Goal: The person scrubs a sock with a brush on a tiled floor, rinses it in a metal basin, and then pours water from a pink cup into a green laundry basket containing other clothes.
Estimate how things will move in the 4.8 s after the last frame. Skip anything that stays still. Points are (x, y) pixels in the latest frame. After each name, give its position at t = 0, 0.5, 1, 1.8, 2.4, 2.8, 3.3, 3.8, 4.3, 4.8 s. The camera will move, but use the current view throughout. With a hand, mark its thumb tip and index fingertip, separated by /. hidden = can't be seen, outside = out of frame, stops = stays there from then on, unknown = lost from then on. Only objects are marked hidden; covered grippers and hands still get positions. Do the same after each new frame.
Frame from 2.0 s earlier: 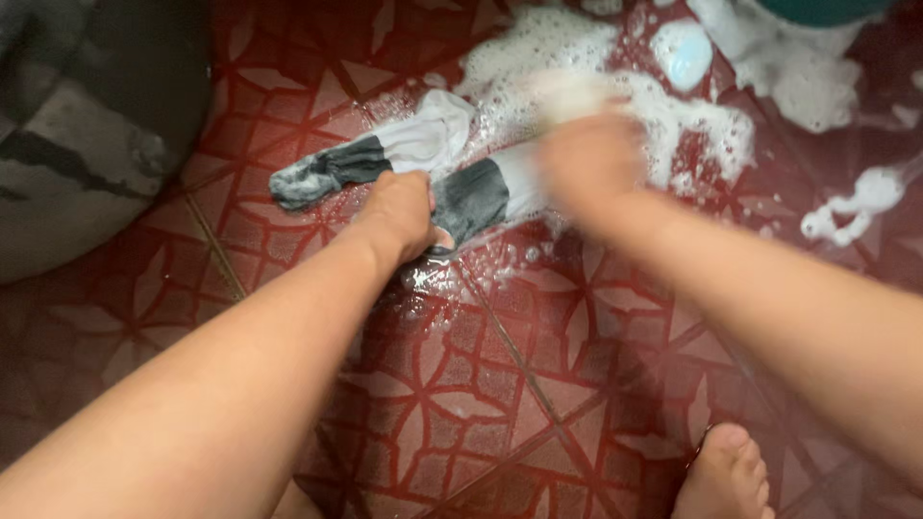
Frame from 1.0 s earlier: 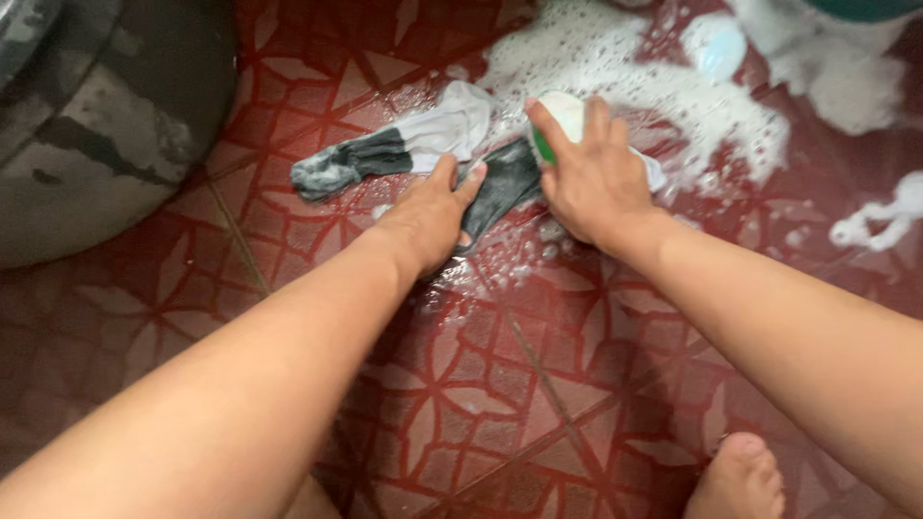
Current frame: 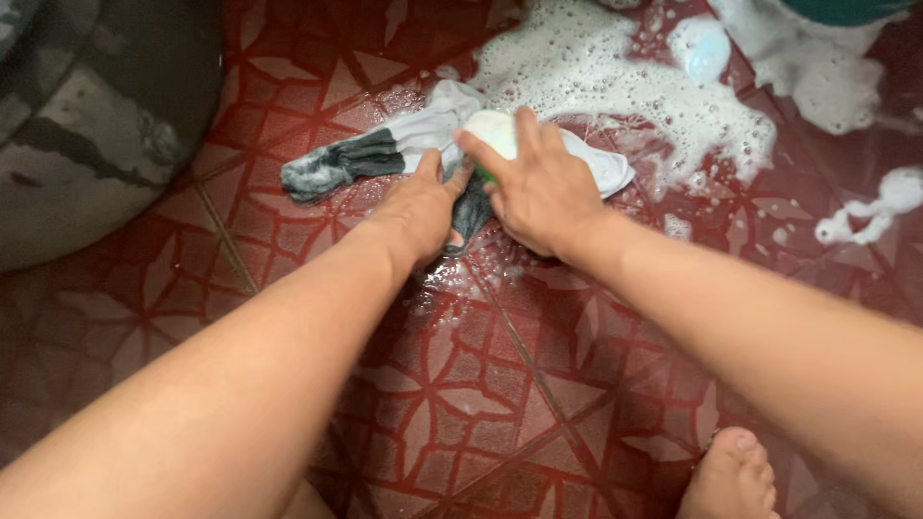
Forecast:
white and dark grey sock: (483, 199) (514, 173) (523, 172) (484, 166) (518, 130) (511, 160) (502, 158) (497, 165) (502, 161) (497, 155)
green and white scrub brush: (490, 144) (559, 118) (653, 91) (611, 133) (496, 169) (586, 139) (562, 128) (542, 154) (566, 137) (534, 166)
left hand: (448, 237)/(479, 162) (448, 238)/(480, 163) (465, 206)/(451, 164) (430, 206)/(438, 182) (483, 271)/(480, 189) (478, 269)/(492, 202) (471, 266)/(488, 209) (470, 266)/(482, 217) stops
right hand: (522, 146)/(510, 88) (547, 158)/(531, 99) (619, 132)/(661, 86) (586, 170)/(624, 103) (514, 189)/(492, 133) (556, 184)/(538, 132) (546, 162)/(558, 124) (528, 196)/(505, 140) (544, 167)/(546, 121) (539, 209)/(500, 163)

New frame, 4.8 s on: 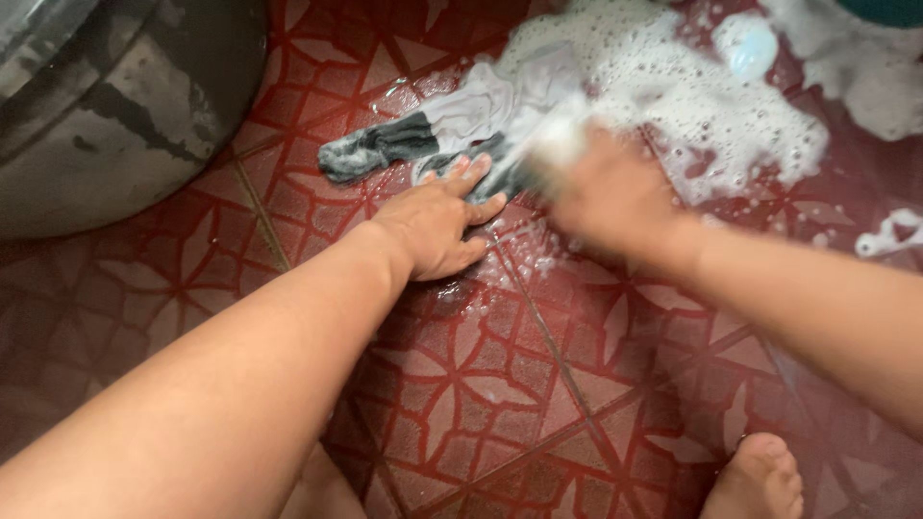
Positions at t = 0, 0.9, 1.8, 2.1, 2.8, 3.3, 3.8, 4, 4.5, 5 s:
white and dark grey sock: (516, 141) (530, 143) (530, 145) (539, 143) (535, 120) (528, 139) (512, 137) (488, 151) (488, 163) (488, 163)
white and dark grey sock: (425, 130) (425, 130) (425, 130) (425, 130) (425, 130) (425, 130) (425, 130) (425, 130) (415, 117) (436, 108)
green and white scrub brush: (554, 151) (597, 121) (603, 137) (543, 175) (524, 153) (603, 87) (629, 56) (566, 74) (494, 100) (578, 59)
left hand: (481, 247)/(503, 199) (479, 245)/(503, 198) (480, 247)/(502, 201) (481, 241)/(507, 198) (481, 243)/(500, 198) (484, 243)/(510, 192) (486, 237)/(512, 192) (495, 232)/(506, 194) (450, 191)/(438, 138) (461, 219)/(427, 130)
right hand: (558, 196)/(519, 149) (586, 161)/(567, 109) (581, 164)/(585, 120) (579, 189)/(549, 139) (596, 162)/(616, 114) (567, 116)/(570, 72) (591, 97)/(598, 34) (556, 101)/(553, 33) (490, 135)/(470, 74) (555, 99)/(551, 39)

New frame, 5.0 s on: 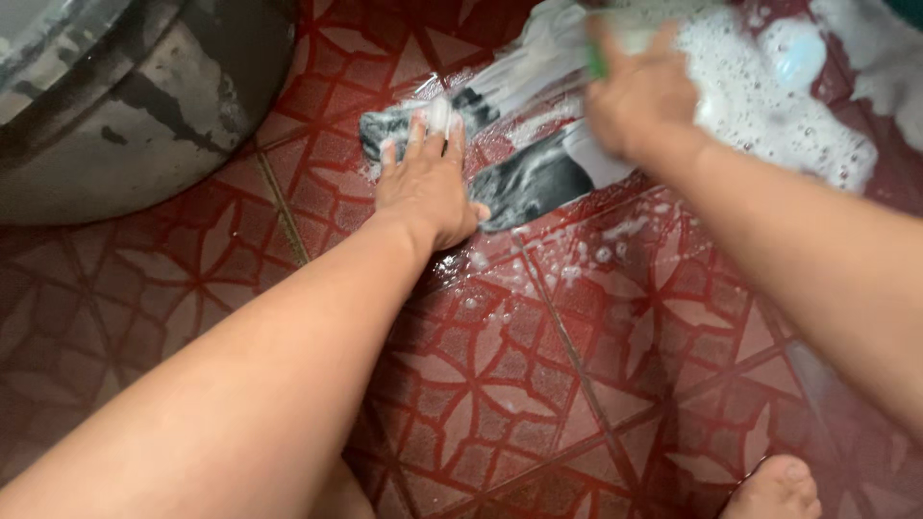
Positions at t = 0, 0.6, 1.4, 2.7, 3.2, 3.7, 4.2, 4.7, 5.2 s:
white and dark grey sock: (560, 170) (560, 170) (560, 170) (567, 214) (609, 186) (567, 192) (632, 181) (588, 197) (592, 192)
white and dark grey sock: (479, 98) (489, 65) (525, 132) stops
green and white scrub brush: (623, 48) (489, 107) (690, 93) (541, 147) (668, 98) (662, 98) (519, 160) (630, 149) (718, 126)
left hand: (486, 214)/(455, 117) (488, 225)/(473, 116) (502, 225)/(498, 153) (481, 226)/(526, 200) (478, 243)/(531, 205) (465, 233)/(475, 172) (472, 251)/(482, 170) (467, 249)/(464, 173) (461, 240)/(460, 181)
right hand: (594, 90)/(595, 24) (539, 128)/(502, 80) (652, 106)/(675, 78) (536, 174)/(495, 132) (606, 112)/(605, 52) (623, 126)/(636, 72) (511, 181)/(529, 122) (584, 173)/(581, 120) (646, 152)/(663, 97)

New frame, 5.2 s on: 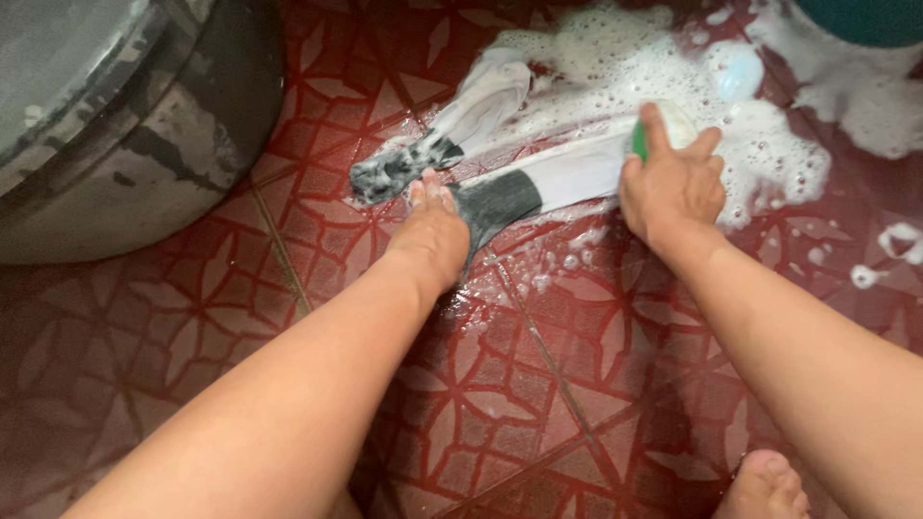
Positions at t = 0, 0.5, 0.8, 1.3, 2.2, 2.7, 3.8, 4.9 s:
white and dark grey sock: (534, 187) (508, 190) (508, 188) (511, 181) (496, 162) (491, 7) hidden outside
green and white scrub brush: (662, 134) (697, 133) (644, 146) (596, 121) (735, 117) (735, 117) hidden hidden
left hand: (448, 252)/(447, 199) (444, 248)/(438, 203) (444, 255)/(435, 202) (442, 260)/(427, 193) (453, 159)/(458, 175) outside/(514, 9) (210, 154)/(229, 173) (153, 154)/(97, 91)
right hand: (610, 164)/(622, 115) (637, 173)/(637, 133) (613, 182)/(622, 139) (579, 156)/(571, 109) (479, 123)/(480, 126) outside (249, 79)/(258, 89) (229, 76)/(198, 10)

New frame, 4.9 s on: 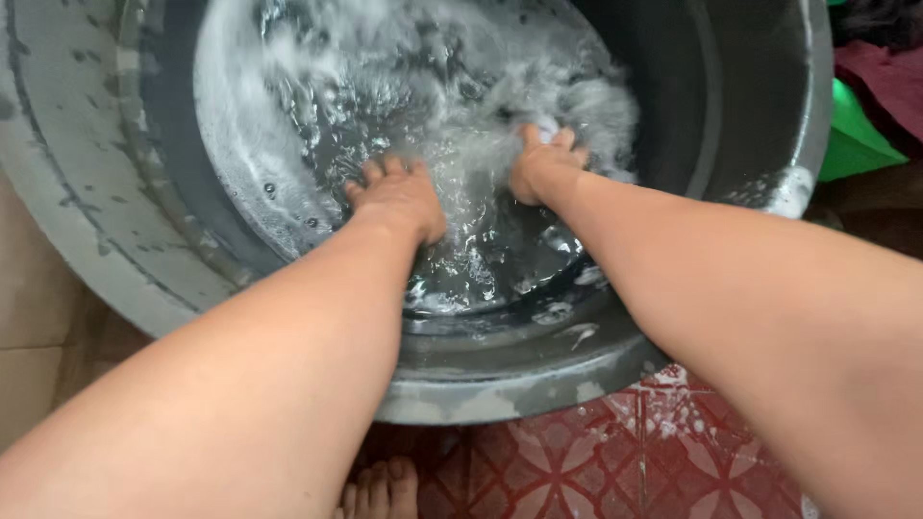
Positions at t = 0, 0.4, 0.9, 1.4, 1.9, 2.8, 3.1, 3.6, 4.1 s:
white and dark grey sock: (545, 133) (510, 127) (464, 119) (423, 116) (475, 220) (400, 131) (421, 164) (429, 213) (708, 117)
white and dark grey sock: hidden hidden hidden (417, 122) (408, 116) (380, 120) (414, 163) (423, 221) (697, 114)
left hand: (431, 221)/(409, 158) (463, 179)/(448, 175) (419, 121)/(407, 144) (399, 73)/(414, 82) (434, 160)/(399, 145) (336, 76)/(348, 107) (377, 132)/(402, 150) (404, 171)/(422, 188) (712, 62)/(689, 75)
right hand: (493, 184)/(494, 132) (480, 155)/(493, 159) (451, 85)/(465, 79) (431, 86)/(412, 69) (463, 158)/(478, 150) (387, 102)/(395, 109) (424, 105)/(420, 136) (428, 166)/(425, 177) (730, 153)/(722, 149)

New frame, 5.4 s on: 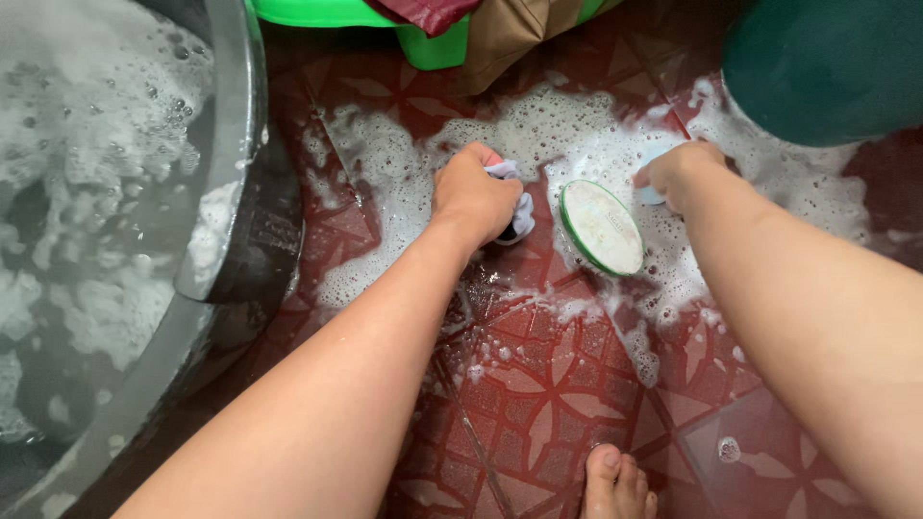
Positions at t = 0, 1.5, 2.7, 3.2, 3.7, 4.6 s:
white and dark grey sock: (512, 199) (156, 242) outside (460, 57) outside (61, 279)
white and dark grey sock: (512, 209) hidden outside (460, 57) outside hidden
green and white scrub brush: (598, 228) (598, 228) (598, 228) (607, 224) outside hidden
light blue soap bar: (656, 170) hidden outside stops
left hand: (512, 188)/(500, 178) (115, 202)/(106, 170) outside (474, 79)/(446, 27) outside (37, 300)/(26, 260)
right hand: (636, 186)/(673, 182) (241, 139)/(254, 121) outside (588, 232)/(626, 178) outside (153, 201)/(144, 142)

